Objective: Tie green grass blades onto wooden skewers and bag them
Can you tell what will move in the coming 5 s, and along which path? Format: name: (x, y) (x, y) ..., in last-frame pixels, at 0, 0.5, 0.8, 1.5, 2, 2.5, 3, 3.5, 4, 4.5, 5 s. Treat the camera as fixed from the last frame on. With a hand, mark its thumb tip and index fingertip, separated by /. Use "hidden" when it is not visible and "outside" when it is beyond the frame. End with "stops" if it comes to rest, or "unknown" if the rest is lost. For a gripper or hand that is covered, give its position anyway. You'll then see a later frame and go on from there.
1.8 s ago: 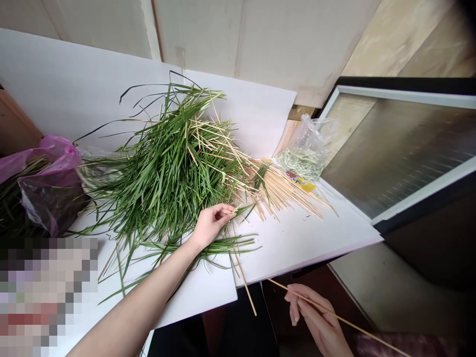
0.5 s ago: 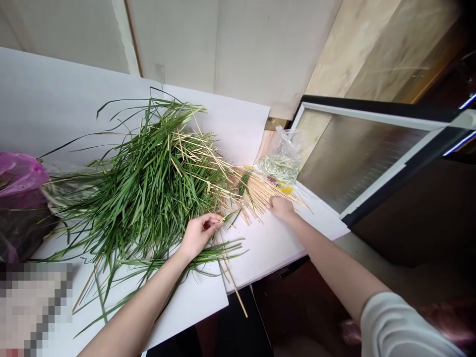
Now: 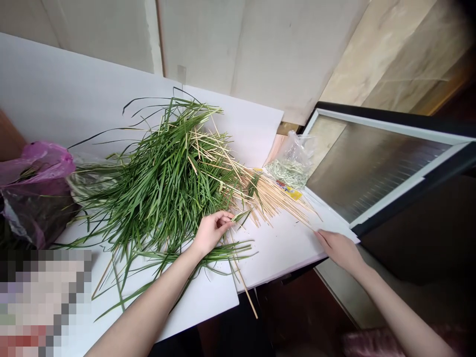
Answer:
wooden skewer: (299, 217) (278, 262) (263, 262) stops
left hand: (236, 223)/(235, 219) (243, 232)/(242, 228) (241, 226)/(239, 222) (242, 225)/(239, 220) (242, 227)/(240, 221) (243, 227)/(240, 221) (242, 227)/(240, 221) (241, 227)/(240, 223) (241, 229)/(241, 228) (241, 228)/(243, 223) (244, 231)/(245, 219)
right hand: (317, 234)/(320, 247) (294, 300)/(289, 317) (291, 305)/(282, 318) (294, 306)/(289, 325) (295, 308)/(290, 325) stops

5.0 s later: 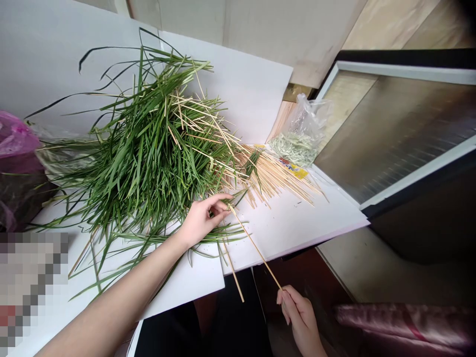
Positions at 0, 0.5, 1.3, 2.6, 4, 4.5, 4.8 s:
green grass blade: (187, 250) (185, 248) (188, 248) (204, 240) (204, 235) stops
left hand: (231, 213)/(233, 199) (229, 208)/(231, 203) (234, 213)/(230, 215) (231, 209)/(230, 205) (229, 204)/(231, 199) stops

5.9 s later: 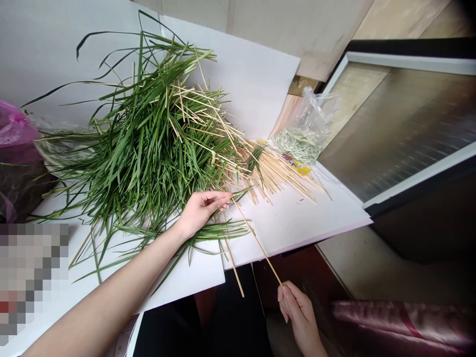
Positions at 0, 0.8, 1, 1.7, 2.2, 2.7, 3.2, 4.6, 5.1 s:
wooden skewer: (257, 241) (258, 241) (258, 241) (258, 242) (257, 242) (257, 242) (258, 242) (268, 241) (278, 240)
green grass blade: (205, 231) (207, 232) (207, 232) (207, 233) (207, 233) (207, 233) (209, 233) (218, 230) (227, 230)
left hand: (230, 200)/(232, 196) (230, 201)/(235, 199) (230, 200)/(232, 197) (230, 201)/(232, 197) (230, 200)/(233, 199) (230, 202)/(234, 200) (230, 204)/(234, 197) (224, 202)/(233, 196) (235, 226)/(236, 220)
right hand: (284, 285)/(280, 305) (284, 284)/(280, 305) (284, 285)/(280, 305) (284, 285)/(280, 306) (284, 285)/(280, 306) (284, 284)/(281, 306) (283, 286)/(280, 307) (289, 284)/(283, 300) (297, 286)/(292, 307)

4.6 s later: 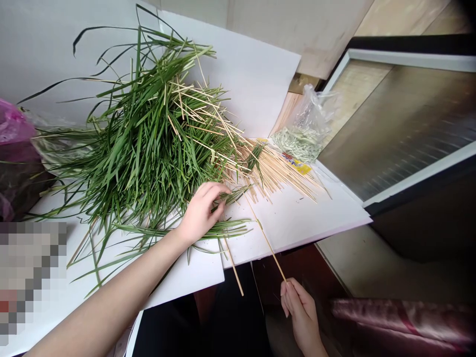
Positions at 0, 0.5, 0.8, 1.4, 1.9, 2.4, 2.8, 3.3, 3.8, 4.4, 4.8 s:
wooden skewer: (267, 240) (278, 239) (278, 238) (276, 237) (274, 237) (260, 240) (256, 244) (257, 243) (282, 239) (258, 245) (256, 245)
green grass blade: (217, 229) (226, 229) (228, 226) (224, 220) (223, 220) (211, 230) (208, 232) (209, 232) (228, 222) (209, 233) (208, 233)
green grass blade: hidden (221, 223) (221, 214) (209, 203) (209, 203) (209, 207) (210, 212) (210, 212) (202, 201) (214, 211) (212, 213)
left hand: (223, 201)/(232, 195) (234, 225)/(235, 219) (230, 217)/(230, 216) (227, 195)/(224, 197) (226, 197)/(223, 191) (226, 193)/(222, 194) (231, 199)/(230, 195) (230, 199)/(228, 190) (211, 179)/(201, 174) (228, 198)/(223, 189) (230, 199)/(227, 196)
right hand: (288, 282)/(282, 298) (296, 285)/(291, 305) (296, 283)/(292, 304) (292, 280)/(289, 300) (291, 280)/(286, 296) (284, 283)/(282, 303) (283, 286)/(280, 307) (284, 286)/(282, 306) (297, 283)/(293, 302) (285, 288)/(282, 308) (284, 288)/(282, 309)

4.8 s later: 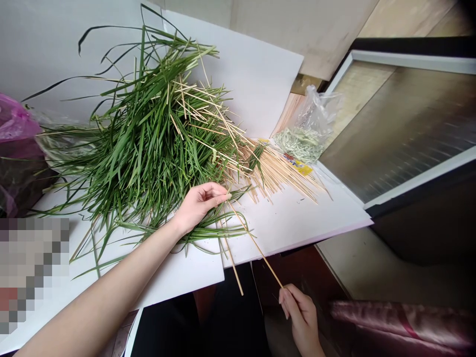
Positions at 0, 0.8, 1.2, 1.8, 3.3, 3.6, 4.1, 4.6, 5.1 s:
green grass blade: (213, 212) (213, 214) (212, 214) (212, 214) (213, 215) (213, 214) (213, 215) (213, 215) (218, 225)
left hand: (231, 198)/(228, 195) (232, 199)/(231, 199) (232, 199)/(230, 202) (232, 198)/(231, 200) (234, 202)/(232, 203) (234, 199)/(230, 200) (234, 201)/(231, 202) (237, 200)/(232, 205) (242, 214)/(237, 216)

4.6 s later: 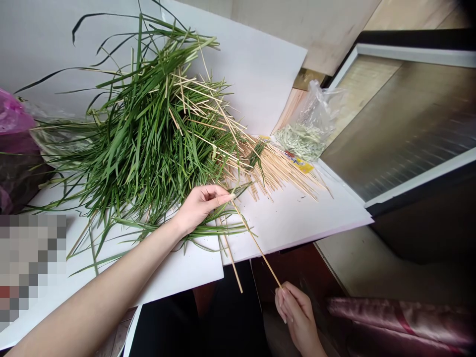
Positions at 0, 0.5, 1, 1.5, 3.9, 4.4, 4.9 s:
green grass blade: (210, 232) (210, 233) (211, 234) (216, 234) hidden (220, 285) (217, 286)
green grass blade: (213, 212) (217, 222) (222, 229) (231, 232) hidden (249, 281) (249, 282)
left hand: (237, 197)/(232, 202) (242, 211)/(237, 213) (248, 224)/(241, 224) (239, 232)/(246, 223) (233, 199)/(223, 200) (233, 198)/(232, 199) (236, 204)/(233, 201)
right hand: (283, 287)/(282, 310) (282, 286)/(282, 310) (281, 286)/(281, 309) (287, 288)/(288, 315) (368, 313)/(365, 339) (288, 281)/(285, 302) (286, 280)/(283, 302)

